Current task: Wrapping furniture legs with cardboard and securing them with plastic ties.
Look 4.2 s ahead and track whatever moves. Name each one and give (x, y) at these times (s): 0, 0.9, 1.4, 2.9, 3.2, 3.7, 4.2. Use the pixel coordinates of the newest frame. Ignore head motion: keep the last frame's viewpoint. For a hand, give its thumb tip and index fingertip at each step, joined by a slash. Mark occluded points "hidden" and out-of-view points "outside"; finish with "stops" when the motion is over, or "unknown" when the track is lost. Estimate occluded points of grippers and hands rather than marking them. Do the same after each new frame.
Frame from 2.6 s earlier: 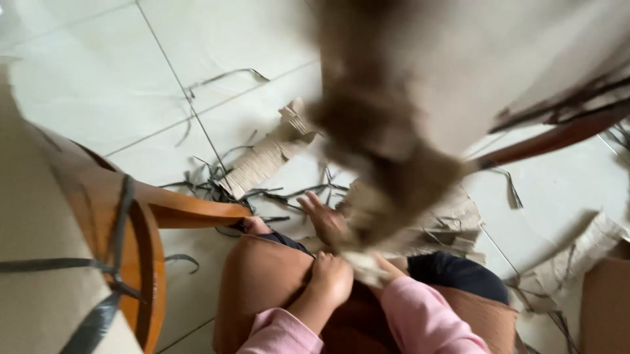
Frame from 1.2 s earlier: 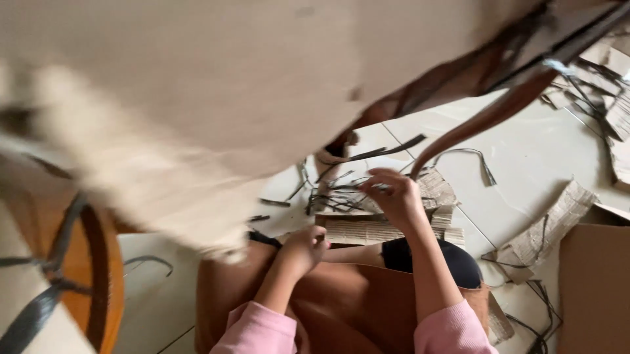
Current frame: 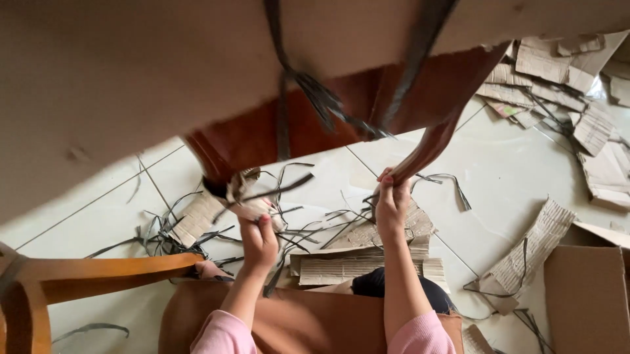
dark red wooden table with cardboard cover: (315, 84) (238, 88) (232, 98) (222, 101) stops
corrugated cardboard piece: (340, 269) (340, 269) (340, 269) (328, 231) (309, 231) (349, 202) (340, 184)
black plastic tie: hidden hidden hidden (360, 249) (354, 220) (378, 245) (427, 162)
left hand: (270, 214)/(256, 197) (206, 189)/(193, 182) (204, 184)/(182, 181) (303, 233)/(304, 227) (287, 226)/(293, 197) (341, 209)/(329, 183) (342, 184)/(325, 172)
right hand: (390, 174)/(380, 178) (324, 198)/(323, 196) (321, 197)/(319, 196) (353, 225)/(350, 224) (334, 244)/(339, 210) (364, 218)/(368, 205) (353, 181)/(382, 168)

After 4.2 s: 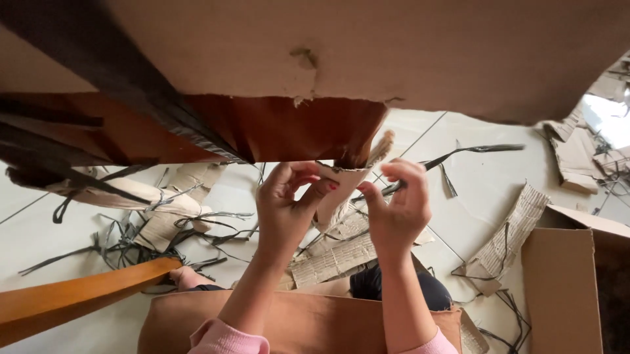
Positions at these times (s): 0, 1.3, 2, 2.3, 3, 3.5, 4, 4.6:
corrugated cardboard piece: (342, 187) (346, 181) (347, 176) (347, 178) (348, 183) (340, 184) (334, 171) (343, 171)
black plastic tie: (433, 163) (404, 161) (389, 173) (379, 180) (333, 215) (348, 237) (368, 186) (352, 215)
left hand: (340, 184)/(321, 170) (339, 175)/(349, 163) (329, 171)/(334, 159) (334, 170)/(334, 158) (324, 186)/(320, 189) (342, 208)/(346, 218) (353, 187)/(347, 177) (344, 207)/(367, 186)
right hand: (354, 182)/(382, 167) (401, 161)/(388, 168) (375, 145)/(361, 155) (325, 205)/(348, 165) (325, 198)/(338, 179) (345, 194)/(351, 178) (367, 209)/(376, 207) (371, 225)/(368, 222)

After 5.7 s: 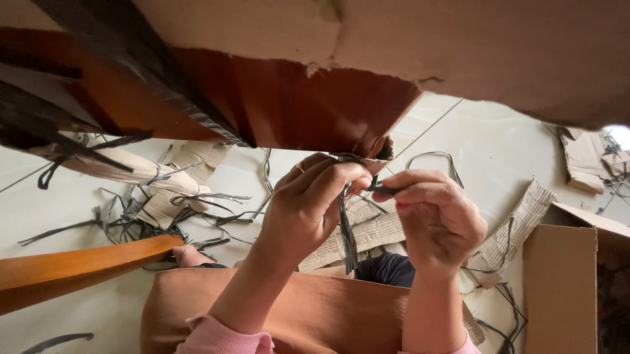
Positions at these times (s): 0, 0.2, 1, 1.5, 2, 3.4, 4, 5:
corrugated cardboard piece: (366, 165) (367, 165) (344, 180) stops
black plastic tie: (354, 189) (352, 191) (340, 186) (355, 172) (351, 187) (347, 195) (335, 192) (371, 211)
left hand: (355, 185)/(362, 176) (353, 189)/(362, 177) (348, 173)/(350, 147) (350, 190)/(343, 147) (361, 221)/(360, 205) (267, 231)/(240, 216) (273, 180)/(273, 166) (350, 193)/(362, 181)
right hand: (398, 205)/(402, 201) (369, 199)/(383, 202) (368, 188)/(357, 190) (379, 195)/(366, 190) (371, 202)/(359, 205) (407, 172)/(402, 182) (368, 148)/(360, 149) (372, 242)/(374, 242)

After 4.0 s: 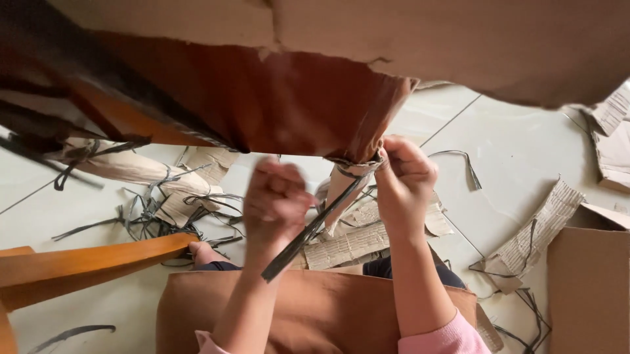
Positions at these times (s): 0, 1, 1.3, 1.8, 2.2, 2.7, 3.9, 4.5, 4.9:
black plastic tie: (343, 192) (381, 212) (389, 197) (366, 190) (371, 195) (355, 191) (360, 178) stops
black plastic tie: hidden hidden hidden hidden hidden hidden hidden (291, 215) (280, 202)
left hand: (280, 179)/(280, 165) (357, 193)/(368, 182) (362, 203)/(377, 179) (361, 194)/(370, 179) (344, 211)/(357, 176) (369, 278)/(355, 199) (326, 180)/(301, 211) (293, 227)/(281, 202) (323, 294)/(325, 292)
right hand: (377, 146)/(369, 147) (377, 245)/(380, 244) (399, 275)/(404, 245) (385, 195)/(381, 192) (363, 203)/(368, 196) (359, 205)/(359, 193) (396, 181)/(394, 184) (343, 251)/(354, 238) (300, 215)/(317, 203)

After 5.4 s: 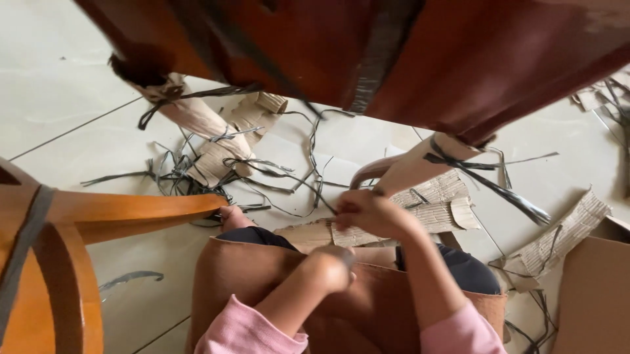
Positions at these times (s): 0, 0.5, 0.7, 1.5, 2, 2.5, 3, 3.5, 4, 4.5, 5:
black plastic tie: (320, 198) (385, 197) (455, 183) (402, 190) (361, 155) (370, 176) (385, 210) (372, 225) (442, 199) (473, 195) (439, 202)
left hand: (348, 276)/(342, 265) (389, 219)/(370, 190) (389, 197)/(372, 184) (368, 164)/(363, 162) (379, 162)/(373, 140) (381, 187)/(379, 141) (407, 179)/(418, 139) (383, 192)/(380, 194) (415, 190)/(417, 190) (417, 190)/(423, 189) (407, 190)/(419, 195)
right hand: (338, 222)/(338, 219) (483, 227)/(482, 212) (502, 205)/(505, 203) (415, 177)/(401, 183) (368, 181)/(383, 198) (380, 165)/(384, 177) (379, 175)/(380, 181) (375, 173)/(373, 167) (391, 184)/(397, 160) (418, 212)/(416, 218) (433, 196)/(427, 193)

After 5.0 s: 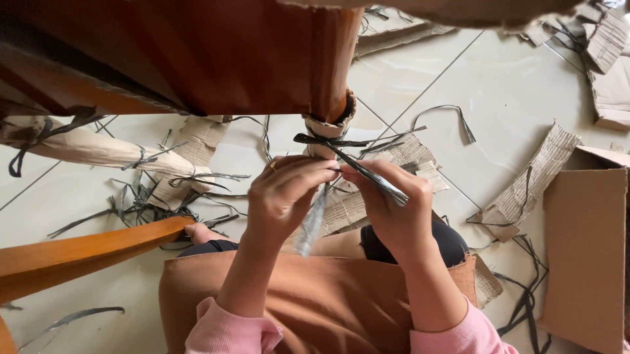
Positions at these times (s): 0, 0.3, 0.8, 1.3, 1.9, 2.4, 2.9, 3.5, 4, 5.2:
black plastic tie: (330, 179) (323, 181) (322, 185) (312, 184) (308, 163) (316, 169) (339, 172) (329, 159) (326, 158) (330, 163)
left hand: (327, 172)/(337, 174) (321, 178)/(332, 184) (322, 185)/(330, 185) (322, 179)/(322, 189) (286, 160)/(280, 173) (319, 160)/(314, 171) (334, 160)/(338, 162) (332, 159)/(332, 153) (322, 163)/(310, 153) (323, 174)/(293, 143)
right hand: (352, 173)/(345, 171) (334, 164)/(332, 169) (329, 187)/(333, 178) (346, 161)/(323, 180) (350, 119)/(341, 147) (358, 142)/(350, 151) (337, 191)/(339, 191) (343, 171)/(332, 176) (335, 162)/(327, 163) (339, 171)/(334, 173)

